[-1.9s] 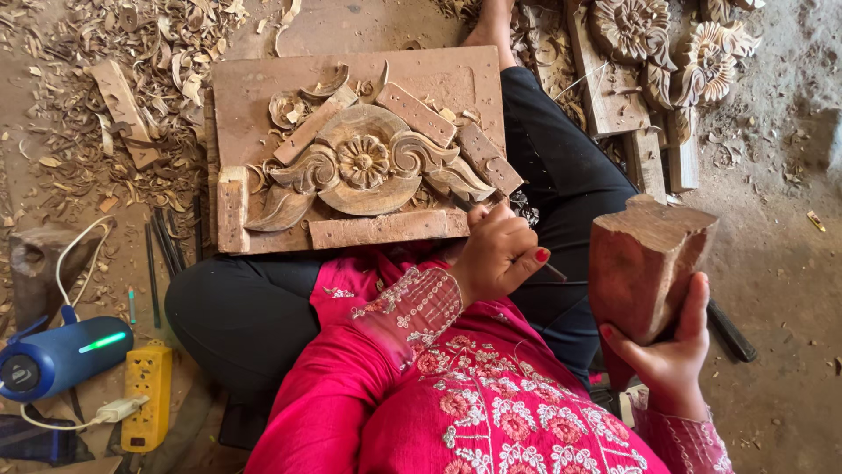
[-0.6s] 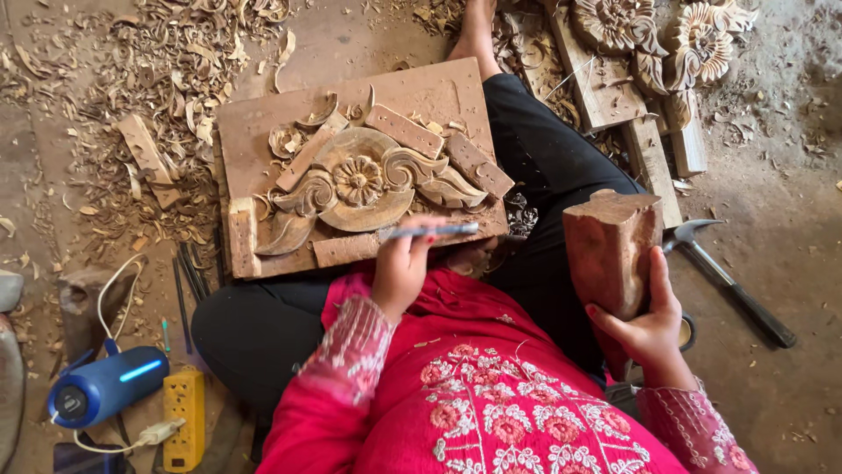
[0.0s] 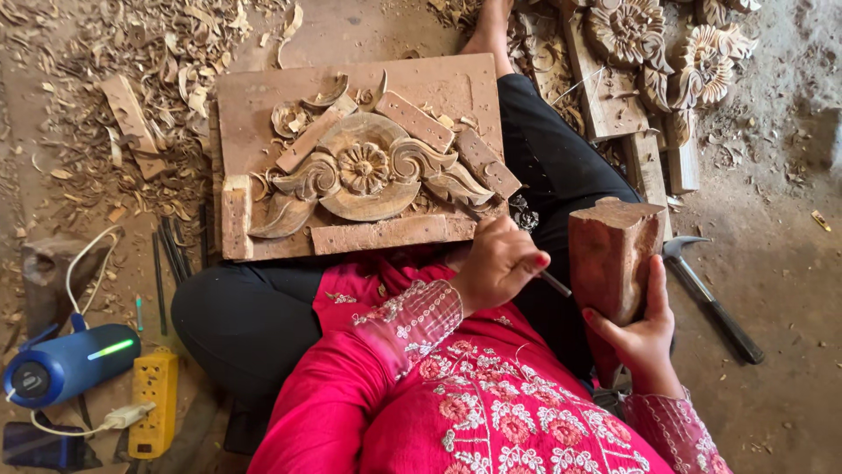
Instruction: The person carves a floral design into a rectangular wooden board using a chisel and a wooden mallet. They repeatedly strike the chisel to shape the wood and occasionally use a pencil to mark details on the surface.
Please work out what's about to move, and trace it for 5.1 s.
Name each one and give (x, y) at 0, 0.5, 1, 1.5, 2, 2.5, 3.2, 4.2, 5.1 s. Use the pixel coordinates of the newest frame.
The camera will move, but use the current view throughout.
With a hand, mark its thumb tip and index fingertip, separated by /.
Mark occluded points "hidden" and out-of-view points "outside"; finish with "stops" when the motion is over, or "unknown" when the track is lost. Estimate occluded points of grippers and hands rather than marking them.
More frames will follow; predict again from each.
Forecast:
thin metal chisel: (529, 258) (515, 253) (509, 254) (517, 265) (554, 237) (551, 240) (432, 122) (525, 111) (547, 103)
wooden mallet: (614, 266) (613, 264) (616, 328) (665, 289) (690, 289) (699, 297) (666, 253) (663, 212) (702, 129)
left hand: (548, 263)/(531, 267) (531, 254)/(520, 262) (519, 250)/(506, 260) (560, 295)/(540, 291) (582, 257)/(576, 253) (569, 254)/(566, 252) (451, 152)/(447, 143) (503, 146)/(499, 134) (556, 107)/(545, 140)
right hand: (588, 314)/(655, 256) (586, 313)/(653, 250) (592, 366)/(635, 300) (617, 352)/(719, 292) (638, 344)/(750, 292) (628, 354)/(730, 290) (621, 296)/(708, 255) (629, 263)/(729, 214) (645, 188)/(751, 137)

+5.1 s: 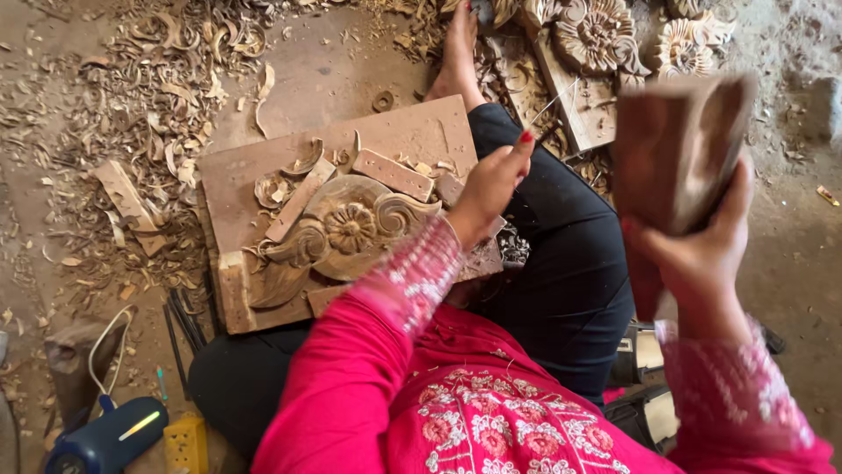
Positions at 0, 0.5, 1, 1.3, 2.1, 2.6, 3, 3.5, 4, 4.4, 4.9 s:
thin metal chisel: (520, 142) (509, 273) (505, 290) (506, 283) (507, 271) (431, 197) (470, 203) (457, 155) (499, 159) (508, 170) (509, 165)
wooden mallet: (678, 161) (610, 261) (616, 263) (636, 274) (682, 375) (637, 284) (629, 278) (631, 280) (628, 273) (599, 112) (668, 113)
left hand: (530, 146)/(525, 177) (536, 309)/(525, 300) (539, 332)/(519, 320) (537, 316)/(514, 305) (527, 292)/(510, 285) (463, 206)/(452, 206) (490, 224)/(504, 216) (468, 178)/(457, 172) (492, 192)/(485, 178) (491, 198)/(490, 179) (518, 185)/(507, 172)
right hand: (629, 225)/(729, 163) (590, 309)/(659, 259) (595, 309)/(666, 258) (604, 327)/(686, 265) (592, 382)/(628, 322) (606, 339)/(686, 274) (599, 323)/(671, 275) (599, 323)/(672, 279) (603, 316)/(679, 265) (633, 165)/(686, 85) (623, 185)/(723, 117)

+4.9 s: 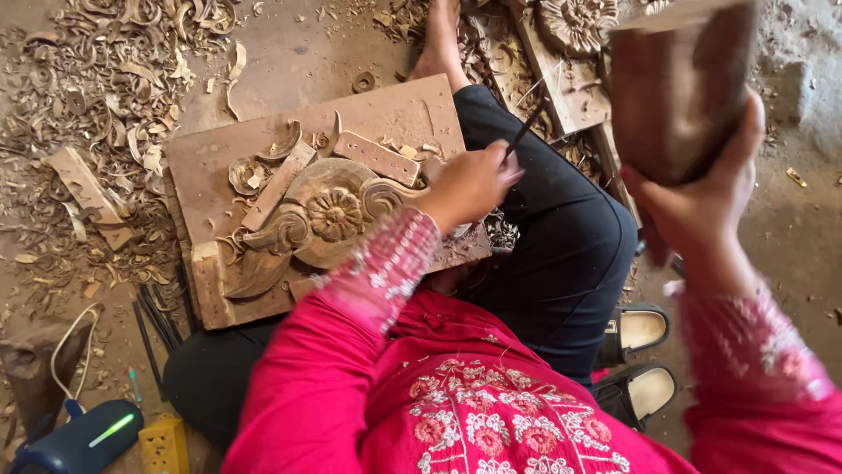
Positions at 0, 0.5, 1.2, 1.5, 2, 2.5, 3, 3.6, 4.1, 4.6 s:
thin metal chisel: (508, 150) (520, 247) (524, 287) (523, 287) (522, 278) (526, 213) (424, 216) (547, 274) (494, 280) (522, 271)
wooden mallet: (678, 99) (659, 241) (666, 244) (667, 253) (720, 411) (646, 282) (654, 274) (652, 262) (659, 255) (663, 243)
left hand: (518, 171)/(505, 158) (537, 256)/(529, 261) (557, 320)/(534, 307) (551, 316)/(526, 304) (549, 303)/(526, 294) (504, 195)/(509, 214) (461, 212)/(448, 210) (538, 279)/(564, 281) (516, 304)/(522, 279) (548, 293)/(548, 278)
right hand: (627, 173)/(735, 104) (621, 281)/(701, 244) (625, 284)/(706, 249) (630, 300)/(718, 257) (607, 413)/(651, 368) (613, 373)/(703, 280) (620, 318)/(711, 262) (615, 302)/(701, 256) (620, 296)/(708, 253) (622, 285)/(714, 245)

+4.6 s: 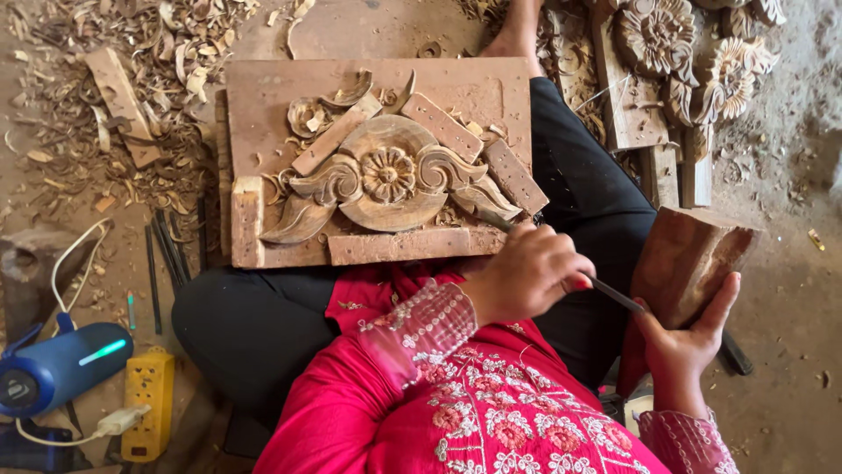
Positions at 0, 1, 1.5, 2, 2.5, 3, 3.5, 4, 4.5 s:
thin metal chisel: (563, 263) (325, 250) (380, 255) (377, 257) (381, 258) (342, 274) (273, 310) (262, 288) (261, 288)
wooden mallet: (687, 270) (491, 231) (494, 223) (509, 262) (645, 354) (442, 221) (442, 213) (440, 211) (447, 202)
left hand: (587, 288)/(588, 275) (341, 250)/(340, 245) (404, 245)/(390, 267) (395, 246)/(380, 266) (388, 241)/(372, 263) (371, 261)/(367, 248) (286, 297)/(270, 299) (273, 274)/(261, 277) (274, 274)/(260, 275)
right hand: (638, 303)/(736, 281) (489, 281)/(528, 205) (490, 278)/(536, 204) (488, 323)/(531, 242) (489, 349)/(494, 323) (452, 278)/(470, 198) (449, 266)/(471, 186) (449, 263)/(471, 184) (451, 257)/(490, 182)

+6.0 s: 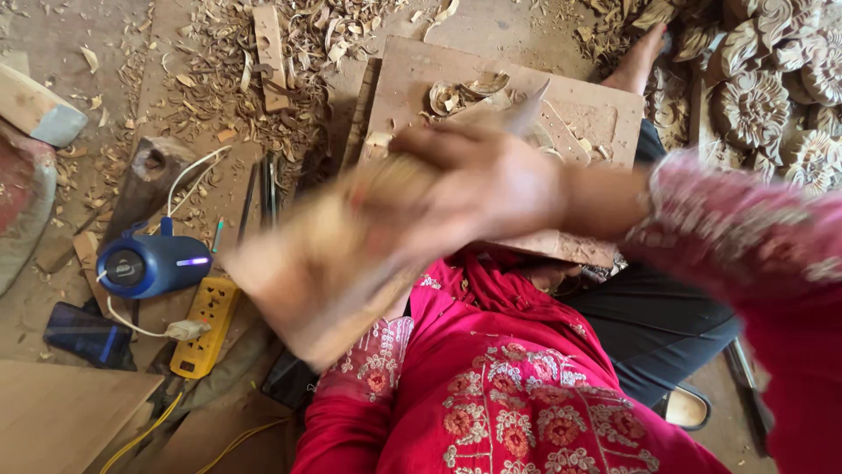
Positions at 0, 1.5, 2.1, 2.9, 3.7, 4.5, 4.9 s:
thin metal chisel: hidden hidden (453, 266) (399, 239) (432, 228) (394, 246) (385, 235)
wooden mallet: (349, 250) (420, 178) (505, 168) (560, 221) (481, 324) (521, 289) (523, 286)
left hand: (394, 213)/(387, 205) (398, 202)/(388, 189) (454, 270)/(450, 266) (413, 219)/(402, 217) (439, 220)/(436, 220) (409, 227)/(400, 226) (402, 220)/(392, 218)
right hand: (409, 241)/(357, 229) (411, 181)/(365, 200) (540, 208)/(551, 136) (557, 278)/(607, 209) (522, 360)/(511, 300) (545, 338)/(550, 281) (547, 336)/(555, 278)

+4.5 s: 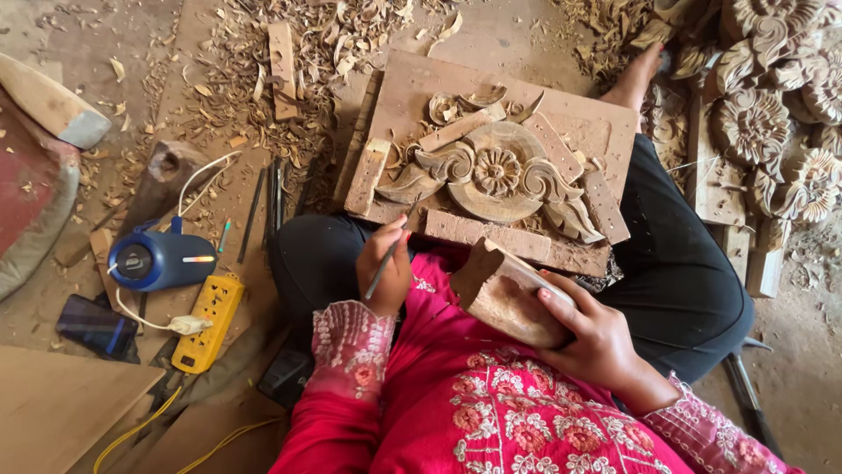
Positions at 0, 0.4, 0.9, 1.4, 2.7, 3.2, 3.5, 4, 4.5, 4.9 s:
thin metal chisel: (391, 250) (383, 239) (381, 236) (363, 245) (383, 237) (321, 208) (331, 207) (334, 201) (335, 199) (348, 196)
wooden mallet: (513, 295) (515, 293) (517, 291) (514, 291) (385, 319) (527, 225) (543, 231) (548, 230) (548, 229) (341, 94)
left hand: (406, 232)/(397, 231) (400, 226)/(390, 223) (397, 220)/(391, 215) (380, 230)/(372, 230) (398, 218)/(392, 223) (344, 196)/(341, 195) (359, 199)/(355, 199) (361, 195)/(357, 194) (365, 194)/(361, 193) (372, 191)/(372, 192)
right hand: (536, 345)/(540, 286) (539, 344)/(545, 284) (539, 343)/(546, 282) (538, 345)/(546, 283) (439, 327)/(363, 349) (532, 284)/(568, 206) (535, 284)/(586, 214) (542, 283)/(590, 216) (544, 280)/(592, 216) (379, 158)/(362, 63)

